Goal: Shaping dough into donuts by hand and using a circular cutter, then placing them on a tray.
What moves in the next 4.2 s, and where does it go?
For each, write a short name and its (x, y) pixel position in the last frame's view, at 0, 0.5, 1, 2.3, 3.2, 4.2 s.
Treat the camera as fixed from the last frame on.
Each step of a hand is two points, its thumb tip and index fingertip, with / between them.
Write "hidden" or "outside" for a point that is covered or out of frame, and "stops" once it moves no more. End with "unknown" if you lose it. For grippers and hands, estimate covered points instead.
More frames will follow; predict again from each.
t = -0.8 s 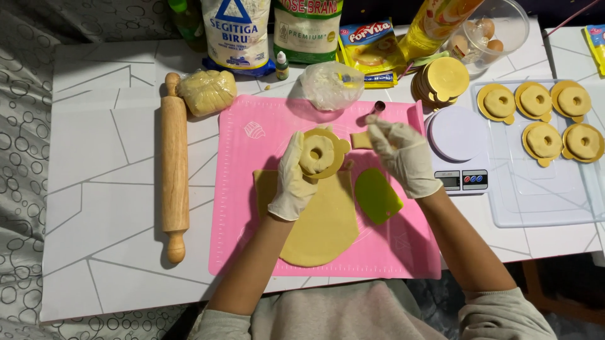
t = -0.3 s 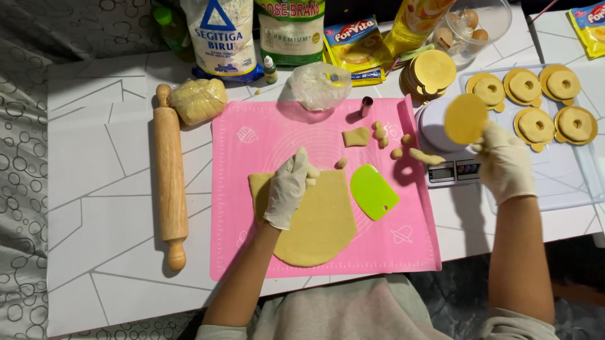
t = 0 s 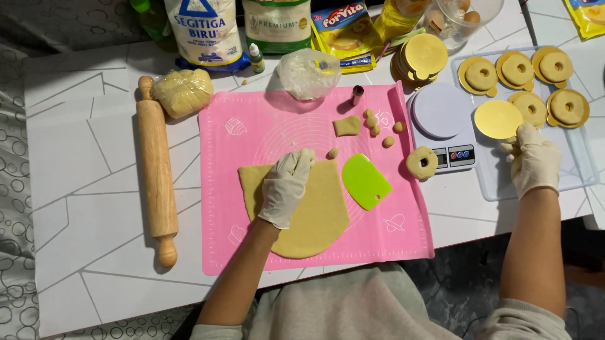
round gold cake board: (497, 119) (380, 151) (352, 143) (340, 148) (494, 117) (494, 134)
raw dough donut ring: (422, 162) (419, 164) (417, 165) (342, 150) (497, 115) (495, 131)
left hand: (310, 160)/(307, 163) (366, 139)/(367, 137) (332, 139)/(338, 138) (342, 148)/(337, 136) (294, 172)/(280, 186) (313, 209)/(305, 184)
right hand: (522, 130)/(517, 128) (402, 149)/(405, 149) (419, 165)/(419, 149) (365, 138)/(364, 128) (514, 126)/(519, 134) (317, 208)/(314, 183)

